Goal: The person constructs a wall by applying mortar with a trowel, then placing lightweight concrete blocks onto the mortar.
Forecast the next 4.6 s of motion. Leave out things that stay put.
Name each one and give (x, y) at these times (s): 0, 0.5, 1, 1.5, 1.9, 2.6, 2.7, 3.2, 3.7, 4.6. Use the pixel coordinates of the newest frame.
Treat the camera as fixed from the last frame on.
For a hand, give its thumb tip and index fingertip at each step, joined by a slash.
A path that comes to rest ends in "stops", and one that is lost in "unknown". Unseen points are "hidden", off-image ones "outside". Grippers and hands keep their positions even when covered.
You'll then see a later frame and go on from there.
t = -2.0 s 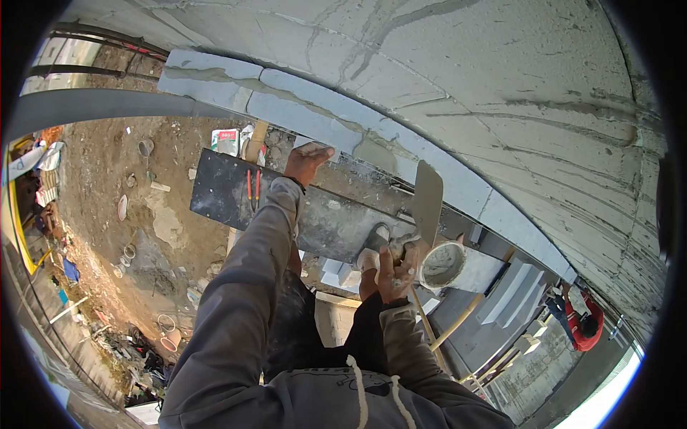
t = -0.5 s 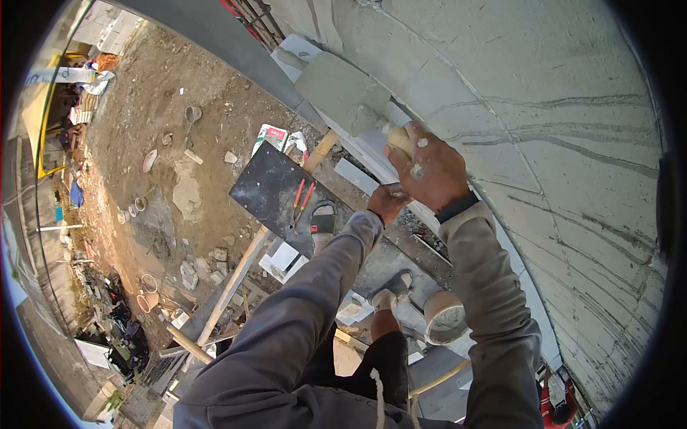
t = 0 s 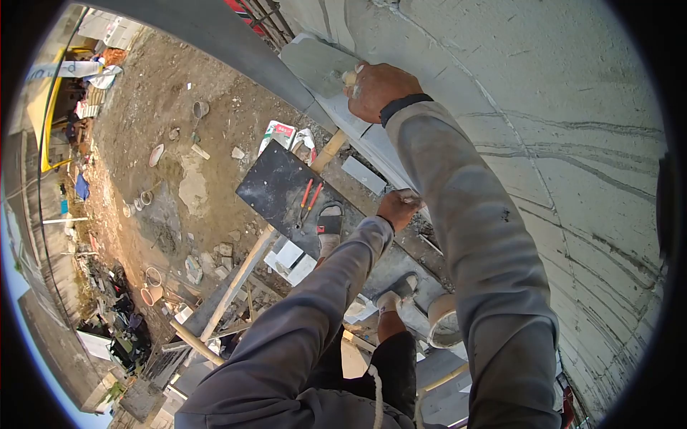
steel trowel with wooden handle: (331, 73) (409, 146) (467, 209) (505, 279) (454, 249) (384, 189) (382, 157) (397, 198) (489, 301) (419, 154)
left hand: (421, 202)/(419, 199) (422, 202)/(419, 203) (422, 203)/(420, 203) (423, 203)/(422, 207) (418, 202)/(416, 204) (414, 187)/(415, 185) (400, 194)/(401, 191) (391, 216)/(393, 212) (429, 210)/(425, 206) (352, 249)/(352, 248)
right hand: (352, 90)/(365, 74) (437, 185)/(450, 165) (484, 246)/(495, 228) (501, 316)/(512, 307) (432, 287)/(427, 288) (396, 250)/(415, 233) (389, 213)/(410, 197) (407, 252)/(426, 234) (483, 345)/(491, 335) (446, 193)/(454, 173)

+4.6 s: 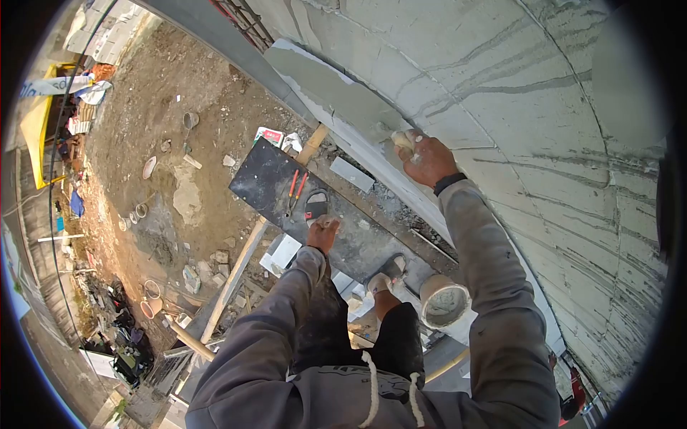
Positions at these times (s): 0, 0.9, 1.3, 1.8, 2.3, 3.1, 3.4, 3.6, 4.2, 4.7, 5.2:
steel trowel with wooden handle: (376, 121) (496, 264) (439, 329) (432, 318) (463, 331) (433, 175) (409, 150) (422, 152) (392, 177) (368, 173) (381, 146)
left hand: (334, 221)/(335, 221) (377, 262)/(373, 258) (355, 275)/(349, 262) (361, 283)/(355, 264) (360, 273)/(349, 256) (336, 276)/(321, 268) (331, 273)/(318, 266) (332, 272)/(317, 265) (326, 268)/(312, 261) (321, 264)/(308, 258) (321, 262)/(309, 255)
right hand: (401, 149)/(408, 134) (508, 305)/(515, 295) (435, 343)/(433, 342) (427, 326)/(424, 327) (454, 351)/(452, 348) (449, 208)/(458, 190) (425, 186)/(434, 167) (429, 199)/(441, 182) (381, 193)/(374, 205) (354, 200)/(364, 203) (380, 173)/(388, 151)

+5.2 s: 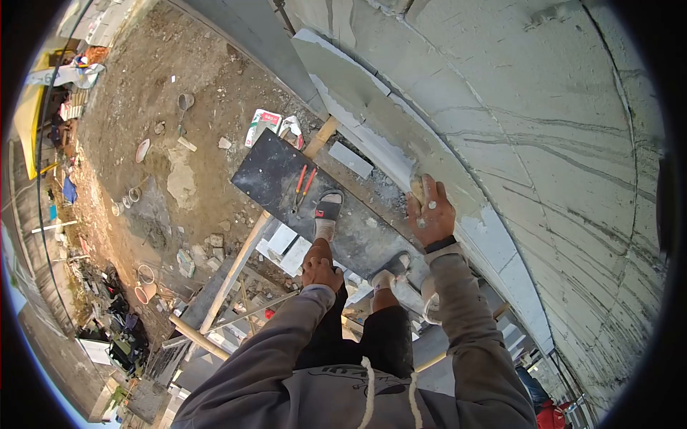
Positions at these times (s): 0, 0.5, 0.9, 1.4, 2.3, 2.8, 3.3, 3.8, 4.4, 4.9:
steel trowel with wooden handle: (408, 159) (402, 123) (380, 112) (466, 220) (445, 307) stops
left hand: (338, 271)/(324, 263) (340, 271)/(326, 264) (345, 274)/(331, 267) (355, 284)/(344, 273) (444, 318)/(442, 307) (464, 276)/(460, 267) (483, 306)/(479, 297) (508, 352)/(502, 345) (514, 328)/(512, 315) (510, 326)/(508, 320)
right hand: (414, 197)/(425, 175) (409, 179)/(422, 155) (404, 139)/(407, 151) (486, 265)/(479, 266) (456, 345)/(452, 341) (420, 390)/(410, 388) (401, 395)/(392, 393) (432, 375)/(426, 375) (458, 364)/(447, 364) (460, 366)/(454, 362)

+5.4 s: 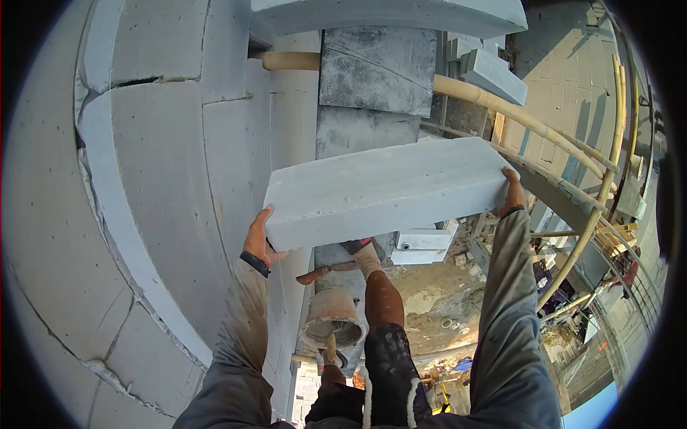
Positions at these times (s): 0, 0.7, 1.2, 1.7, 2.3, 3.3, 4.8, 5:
light grey concrete block: (386, 193) (361, 203) (353, 203) (351, 222) outside outside (271, 425) (270, 424)
left hand: (269, 204)/(278, 208) (260, 212)/(271, 218) (272, 254)/(275, 256) (287, 325)/(290, 320) (285, 397)/(290, 385) outside/(299, 424) (280, 416)/(280, 411) (281, 417)/(281, 411)
right hand: (505, 168)/(500, 171) (474, 174)/(482, 187) (367, 222)/(342, 190) (369, 220)/(336, 196) outside outside outside outside

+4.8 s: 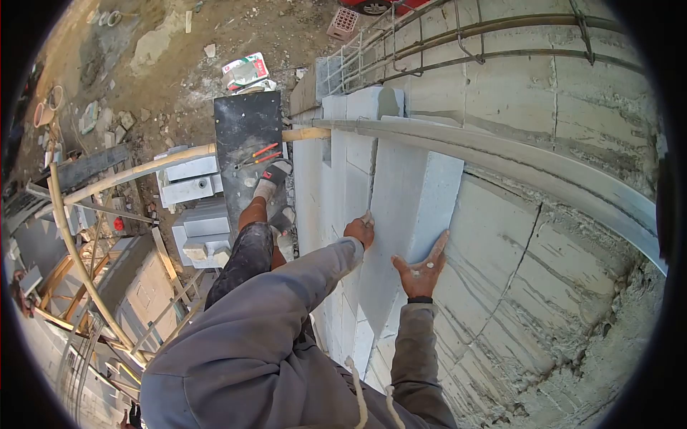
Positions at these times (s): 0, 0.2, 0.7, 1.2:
light grey concrete block: (406, 220) (412, 198) (415, 182) (415, 175)
left hand: (371, 220)/(368, 211) (371, 211)/(367, 204) (376, 206)/(372, 203) (379, 204)/(372, 196)
right hand: (397, 261)/(449, 234) (398, 251)/(448, 222) (398, 237)/(449, 206) (399, 229)/(448, 196)

